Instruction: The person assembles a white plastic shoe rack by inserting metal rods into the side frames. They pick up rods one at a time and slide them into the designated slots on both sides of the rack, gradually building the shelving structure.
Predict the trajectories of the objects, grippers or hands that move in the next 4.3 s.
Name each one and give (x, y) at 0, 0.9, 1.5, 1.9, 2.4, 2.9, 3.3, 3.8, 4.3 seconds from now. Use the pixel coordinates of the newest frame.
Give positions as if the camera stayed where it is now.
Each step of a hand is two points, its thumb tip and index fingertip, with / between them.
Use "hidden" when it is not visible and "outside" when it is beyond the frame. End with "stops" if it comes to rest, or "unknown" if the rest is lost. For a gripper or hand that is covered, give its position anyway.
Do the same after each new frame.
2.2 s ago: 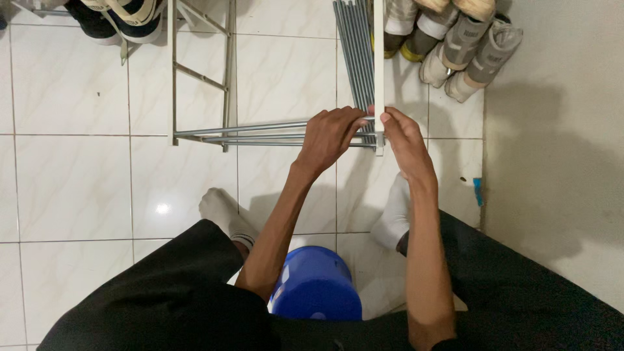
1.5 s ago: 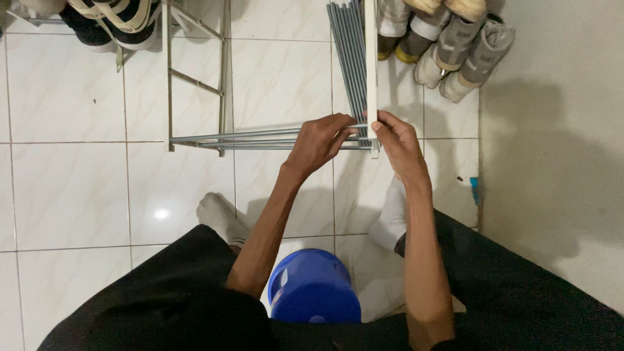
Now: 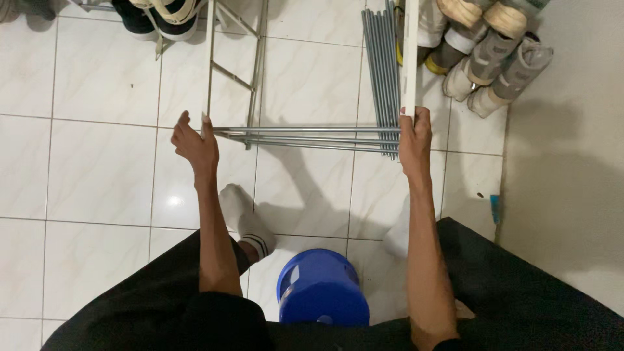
white shoe rack frame with metal rods: (308, 137) (319, 139) (320, 140) (321, 140) (321, 137) (319, 137) (322, 137) (315, 136) (311, 135)
left hand: (211, 120)/(189, 111) (202, 106)/(200, 97) (206, 113)/(202, 102) (207, 103)/(206, 94) (203, 107)/(199, 94) (206, 106)/(203, 96) (212, 111)/(205, 97) (205, 109)/(198, 91) (205, 119)/(202, 105)
right hand: (405, 113)/(405, 117) (433, 115)/(429, 121) (434, 119)/(432, 126) (435, 126)/(434, 133) (436, 122)/(433, 129) (437, 124)/(431, 134) (435, 123)/(427, 127) (431, 127)/(422, 132) (422, 134)/(417, 132)

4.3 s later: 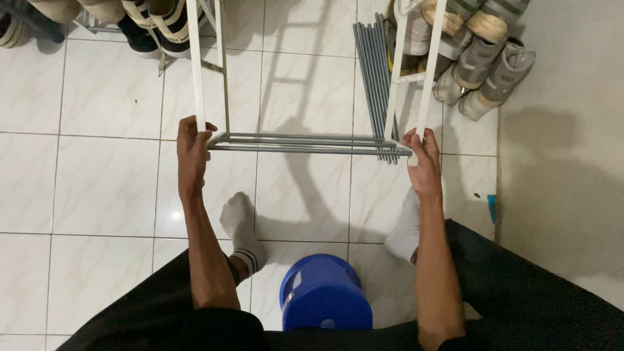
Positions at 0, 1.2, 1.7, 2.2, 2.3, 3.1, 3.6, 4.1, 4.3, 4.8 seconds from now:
white shoe rack frame with metal rods: (308, 142) (302, 129) (304, 130) (302, 126) stops
gray metal rod: hidden hidden hidden hidden hidden hidden hidden (395, 93) (396, 96) (415, 85)
left hand: (206, 131)/(203, 118) (222, 155)/(213, 146) (230, 162)/(223, 153) (236, 159)/(229, 152) (235, 158)/(229, 152) (281, 151)/(278, 147) (378, 170)/(377, 163) (395, 174)/(396, 158) (396, 172)/(398, 156) (419, 176)/(429, 161)
right hand: (415, 136)/(411, 135) (385, 154)/(391, 143) (382, 153)/(386, 147) (374, 147)/(377, 145) (376, 146)/(380, 144) (381, 148)/(387, 140) (411, 154)/(414, 153) (405, 156)/(410, 151) (410, 158)/(411, 153) (416, 172)/(416, 167)

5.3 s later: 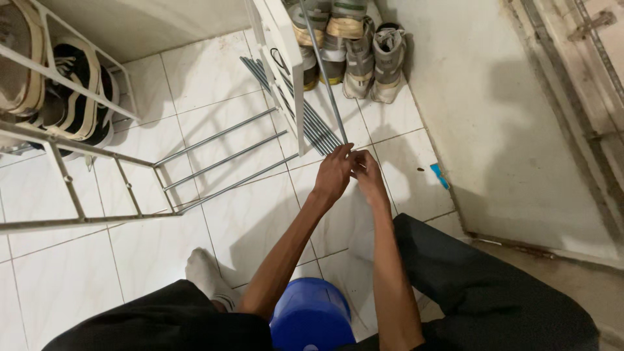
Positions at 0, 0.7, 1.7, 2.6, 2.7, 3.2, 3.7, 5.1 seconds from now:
white shoe rack frame with metal rods: (226, 160) (226, 160) (226, 160) (226, 160) (226, 160) (226, 160) (228, 169) (231, 173)
gray metal rod: (324, 70) (365, 112) (210, 170) (206, 162) (213, 154) (215, 154) (218, 136) (206, 132)
left hand: (346, 169)/(353, 153) (357, 152)/(349, 136) (234, 168)/(228, 164) (202, 160)/(198, 157) (188, 164)/(182, 164) (166, 170)/(163, 169) (136, 181)/(113, 182) (135, 171)/(122, 165)
right hand: (353, 166)/(351, 157) (345, 177)/(345, 164) (297, 159)/(292, 152) (234, 150)/(224, 144) (239, 145)/(229, 138) (207, 158)/(200, 154) (205, 145)/(198, 141) (178, 144)/(183, 140)

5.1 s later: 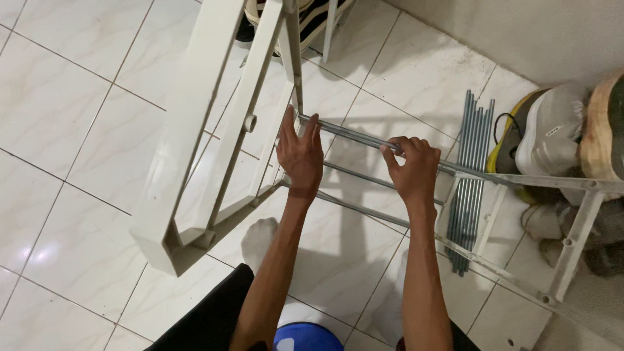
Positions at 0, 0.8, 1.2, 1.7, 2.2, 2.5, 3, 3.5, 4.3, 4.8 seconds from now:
left hand: (317, 128)/(315, 115) (302, 122)/(292, 109) (301, 128)/(290, 108) stops
right hand: (382, 147)/(388, 147) (325, 121)/(325, 113) (326, 120)/(326, 112) (321, 119)/(323, 112) (321, 119)/(322, 115) (315, 121)/(320, 113) (311, 112)/(314, 115) (316, 120)/(321, 113) (312, 112)/(319, 120) (318, 119)/(314, 109)

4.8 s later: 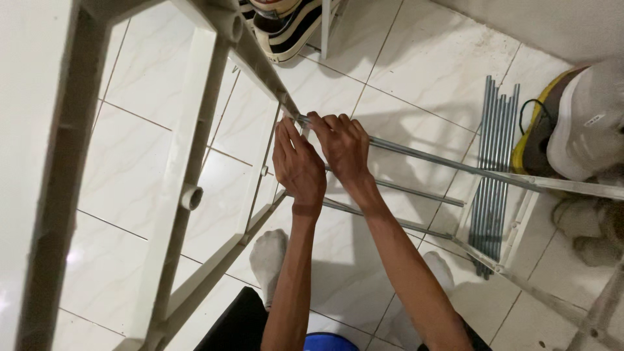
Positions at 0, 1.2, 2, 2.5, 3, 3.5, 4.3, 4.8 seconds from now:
white shoe rack frame with metal rods: (374, 181) (374, 184) (374, 183) (376, 183) (377, 187) (380, 192) (386, 187) (386, 188)
gray metal rod: (419, 154) (419, 160) (418, 156) (418, 156) (415, 160) (405, 160) (384, 146) (380, 145)
left hand: (301, 138)/(285, 117) (308, 140)/(285, 118) (306, 143)/(283, 117) (308, 142)/(285, 119) (309, 145)/(286, 120) (330, 152)/(304, 131) (491, 187)/(504, 172) (480, 173)/(500, 167)
right hand: (316, 127)/(311, 117) (313, 121)/(316, 128) (305, 123)/(309, 119) (304, 126)/(310, 115) (307, 128)/(311, 124) (342, 133)/(347, 126) (497, 189)/(512, 177) (499, 194)/(510, 181)

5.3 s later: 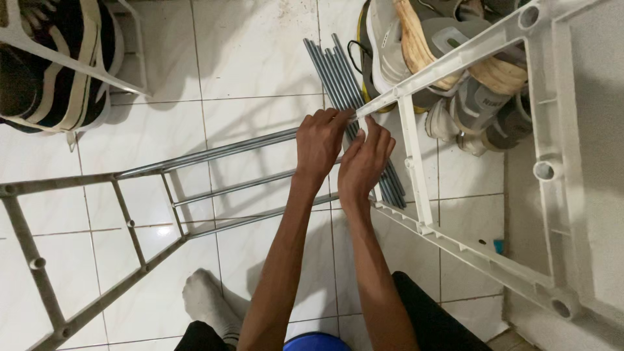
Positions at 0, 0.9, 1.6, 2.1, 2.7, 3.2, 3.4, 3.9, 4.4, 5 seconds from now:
white shoe rack frame with metal rods: (263, 180) (265, 182) (262, 185) (259, 188) (257, 190) (260, 189) (261, 189) (259, 189) (259, 188) (249, 202)
gray metal rod: (238, 145) (237, 149) (239, 150) (239, 154) (239, 156) (238, 155) (239, 155) (236, 154) (236, 152) (226, 153)
left hand: (343, 122)/(348, 112) (350, 120)/(340, 120) (337, 123)/(331, 124) (325, 130)/(317, 127) (327, 130)/(319, 129) (324, 131)/(321, 125) (326, 128)/(323, 124) (321, 132)/(320, 124) (323, 126)/(321, 121) (295, 157)/(294, 151)
right hand: (361, 132)/(366, 116) (360, 135)/(365, 115) (359, 134)/(365, 116) (359, 134)/(364, 120) (360, 134)/(365, 120) (360, 133)/(365, 118) (360, 133)/(366, 118) (359, 132)/(366, 119) (357, 130)/(362, 111) (334, 132)/(345, 111)

